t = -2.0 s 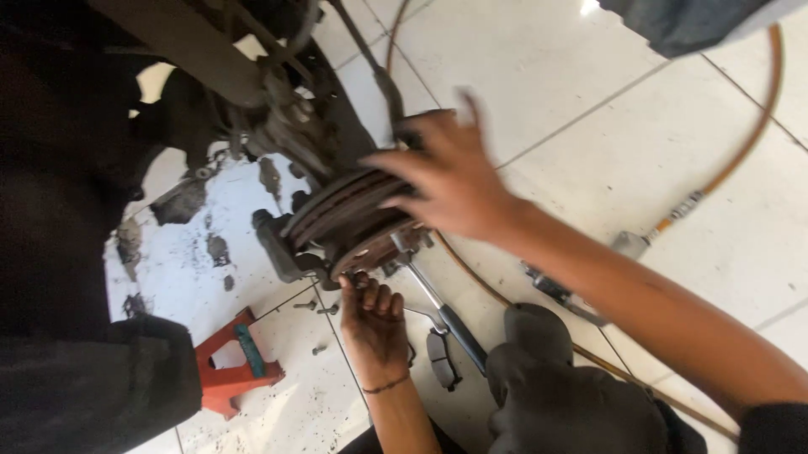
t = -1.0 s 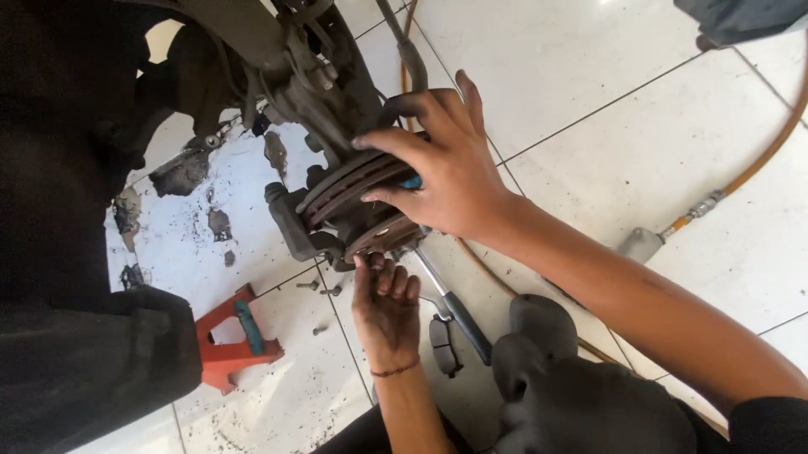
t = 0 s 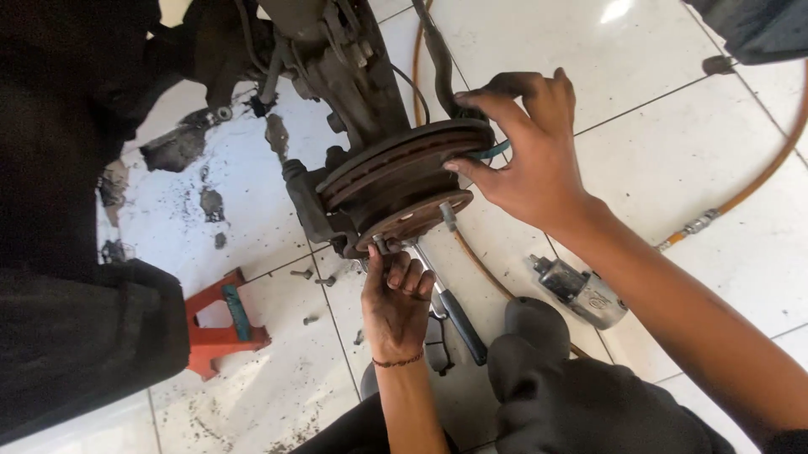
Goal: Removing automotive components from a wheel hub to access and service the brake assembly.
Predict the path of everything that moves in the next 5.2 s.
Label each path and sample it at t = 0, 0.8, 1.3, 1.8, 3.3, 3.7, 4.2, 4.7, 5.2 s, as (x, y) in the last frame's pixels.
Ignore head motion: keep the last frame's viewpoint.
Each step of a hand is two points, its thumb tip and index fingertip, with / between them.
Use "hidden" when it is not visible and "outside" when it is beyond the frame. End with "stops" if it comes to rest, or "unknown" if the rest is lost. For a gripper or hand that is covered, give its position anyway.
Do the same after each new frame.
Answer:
rusty brake disc with studded hub: (401, 187) (369, 191) (386, 188) (388, 188) (370, 182) (383, 184) (381, 184) (381, 185) (377, 177)
small blue-backed piece of sandpaper: (489, 153) (420, 177) (469, 156) (482, 155) (433, 163) (455, 163) (458, 157) (468, 143) (456, 145)
left hand: (367, 248)/(386, 265) (369, 241)/(394, 242) (384, 233)/(407, 240) (377, 238)/(401, 240) (386, 221)/(409, 230) (408, 216)/(433, 225) (405, 214)/(431, 223) (404, 215)/(426, 226) (405, 210)/(424, 225)
right hand: (449, 166)/(466, 98) (377, 186)/(379, 112) (421, 176)/(440, 108) (436, 167)/(462, 101) (392, 172)/(397, 101) (406, 169)/(414, 105) (420, 167)/(433, 104) (418, 166)/(422, 97) (409, 166)/(418, 97)

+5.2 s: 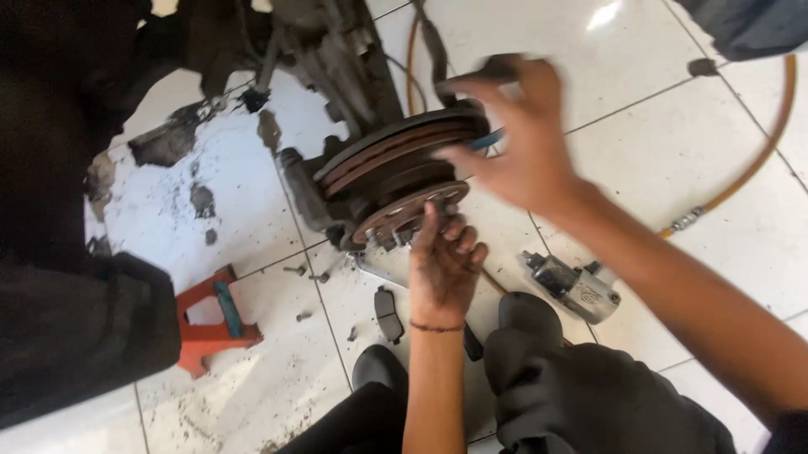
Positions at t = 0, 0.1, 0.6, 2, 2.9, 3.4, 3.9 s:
rusty brake disc with studded hub: (399, 174) (402, 176) (404, 179) (390, 183) (420, 184) (452, 136) (420, 177)
small blue-backed piece of sandpaper: (485, 141) (495, 141) (481, 152) (454, 169) (481, 167) hidden hidden
left hand: (428, 208)/(447, 222) (432, 207)/(455, 214) (447, 207)/(464, 212) (459, 216)/(471, 218) (473, 206)/(489, 213) (481, 169)/(479, 162) (466, 199)/(473, 188)
right hand: (435, 162)/(450, 93) (445, 157)/(464, 87) (439, 169)/(454, 102) (416, 184)/(424, 122) (438, 170)/(452, 104) (457, 230)/(456, 199) (453, 204)/(460, 180)

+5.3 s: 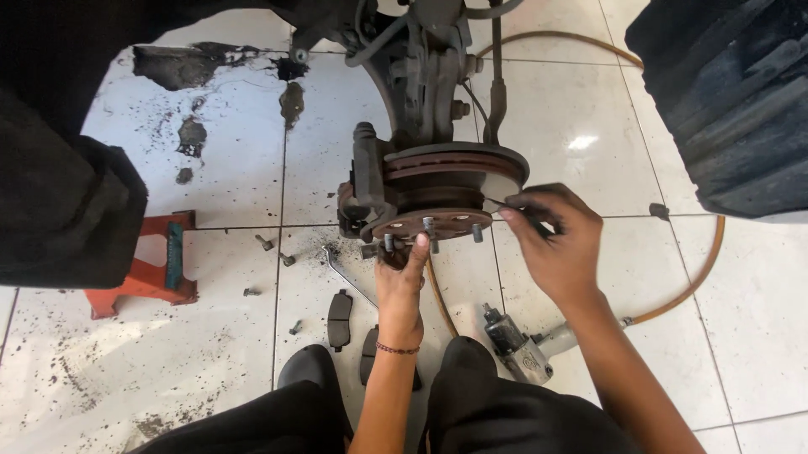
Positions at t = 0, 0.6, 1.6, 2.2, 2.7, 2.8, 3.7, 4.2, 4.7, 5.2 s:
small blue-backed piece of sandpaper: (511, 208) (509, 198) (509, 189) (511, 192) (517, 183) (497, 191) (500, 191) (495, 191) (496, 192) (488, 182)
left hand: (425, 238)/(420, 249) (436, 235)/(418, 226) (461, 235)/(406, 217) (403, 233)/(411, 245) (398, 233)/(410, 245) (396, 234)/(409, 241) (393, 235)/(410, 262) (395, 229)/(403, 264) (405, 230)/(417, 261) (397, 230)/(403, 267)
right hand: (506, 209)/(514, 199) (486, 195)/(506, 191) (472, 192)/(522, 136) (486, 189)/(532, 153) (475, 178)/(524, 143) (461, 175)/(512, 136) (468, 184)/(514, 141) (471, 190)/(515, 153) (479, 193)/(534, 152) (463, 180)/(521, 131)

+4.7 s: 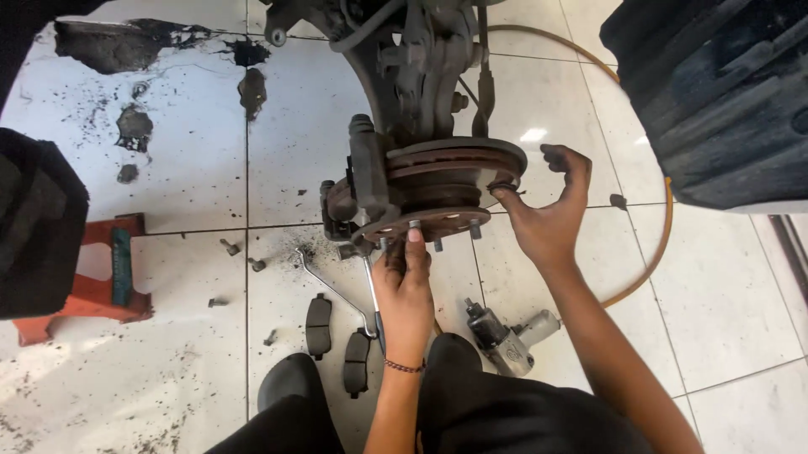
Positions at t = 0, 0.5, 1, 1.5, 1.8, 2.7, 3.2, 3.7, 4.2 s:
rusty brake disc with studded hub: (442, 192) (453, 185) (481, 172) (481, 172) (481, 172) (439, 165) (438, 164) (425, 162) (434, 166)
small blue-backed piece of sandpaper: (505, 187) (502, 177) (575, 211) (418, 317) (312, 262) (339, 160) (342, 150) hidden hidden
left hand: (416, 231)/(427, 262) (406, 231)/(412, 270) (414, 250)/(421, 275) (422, 341)/(415, 324) (253, 312)/(252, 307) (331, 166)/(336, 143) (328, 123)/(330, 133) (314, 117)/(338, 146) (317, 112)/(346, 155)
right hand: (486, 187)/(545, 145) (475, 175)/(538, 123) (555, 215)/(562, 211) (513, 302)/(509, 286) (519, 234)/(511, 214) (480, 198)/(464, 225) stops

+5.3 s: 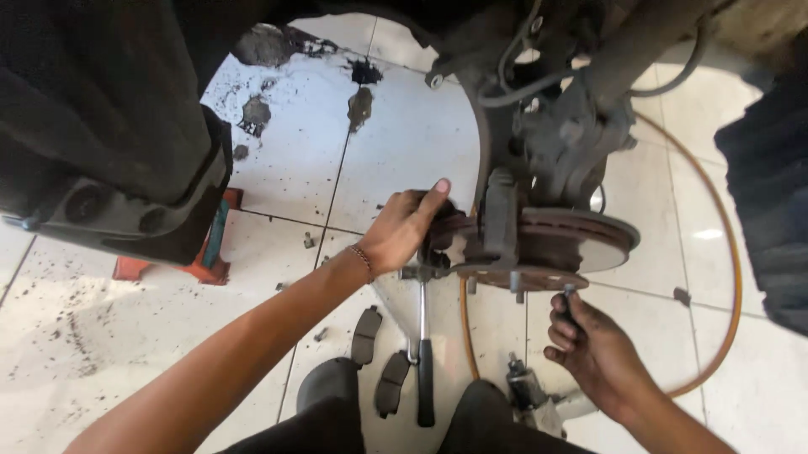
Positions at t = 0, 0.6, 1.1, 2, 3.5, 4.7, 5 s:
left hand: (441, 182)/(419, 233) (455, 189)/(437, 239) (462, 186)/(434, 240) (459, 180)/(435, 234) (450, 176)/(430, 233) (451, 190)/(420, 249) (444, 182)/(418, 243)
right hand: (575, 296)/(558, 316) (565, 299)/(546, 320) (560, 306)/(548, 324) (540, 301)/(531, 322) (508, 301)/(502, 324) (486, 305)/(478, 328) (487, 303)/(488, 329)

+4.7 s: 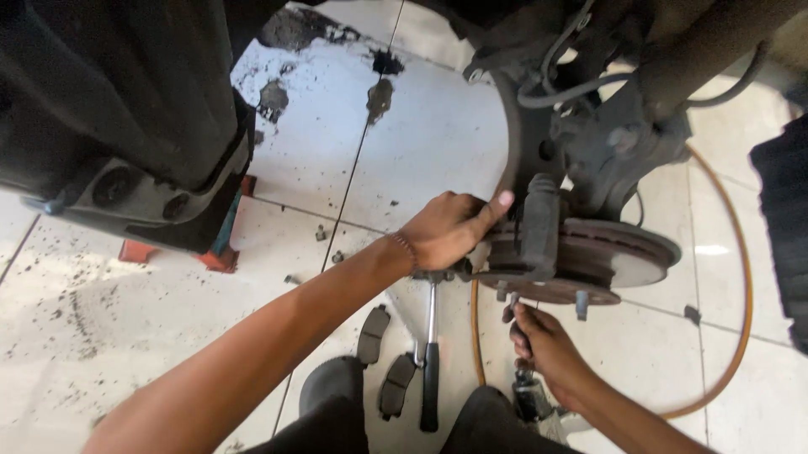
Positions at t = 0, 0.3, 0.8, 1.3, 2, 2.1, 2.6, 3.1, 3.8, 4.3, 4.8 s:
small blue-backed piece of sandpaper: hidden hidden hidden (479, 204) (482, 217) (483, 217) (483, 220) (487, 217) (489, 219) (491, 220) (498, 214)
left hand: (504, 183)/(461, 244) (499, 175)/(459, 237) (500, 181)/(461, 240) (508, 186)/(474, 234) (495, 186)/(475, 221) (498, 184)/(477, 226) (498, 192)/(482, 213) (502, 182)/(493, 229) (505, 189)/(486, 233) (505, 184)/(485, 235) (509, 187)/(476, 235)
right hand: (518, 306)/(507, 329) (520, 304)/(518, 330) (513, 305)/(509, 330) (506, 305)/(500, 327) (515, 304)/(505, 330) (514, 304)/(503, 330) (513, 303)/(502, 330) (507, 301)/(499, 327) (497, 295)/(483, 322) (501, 290)/(484, 312) (501, 296)/(487, 315)

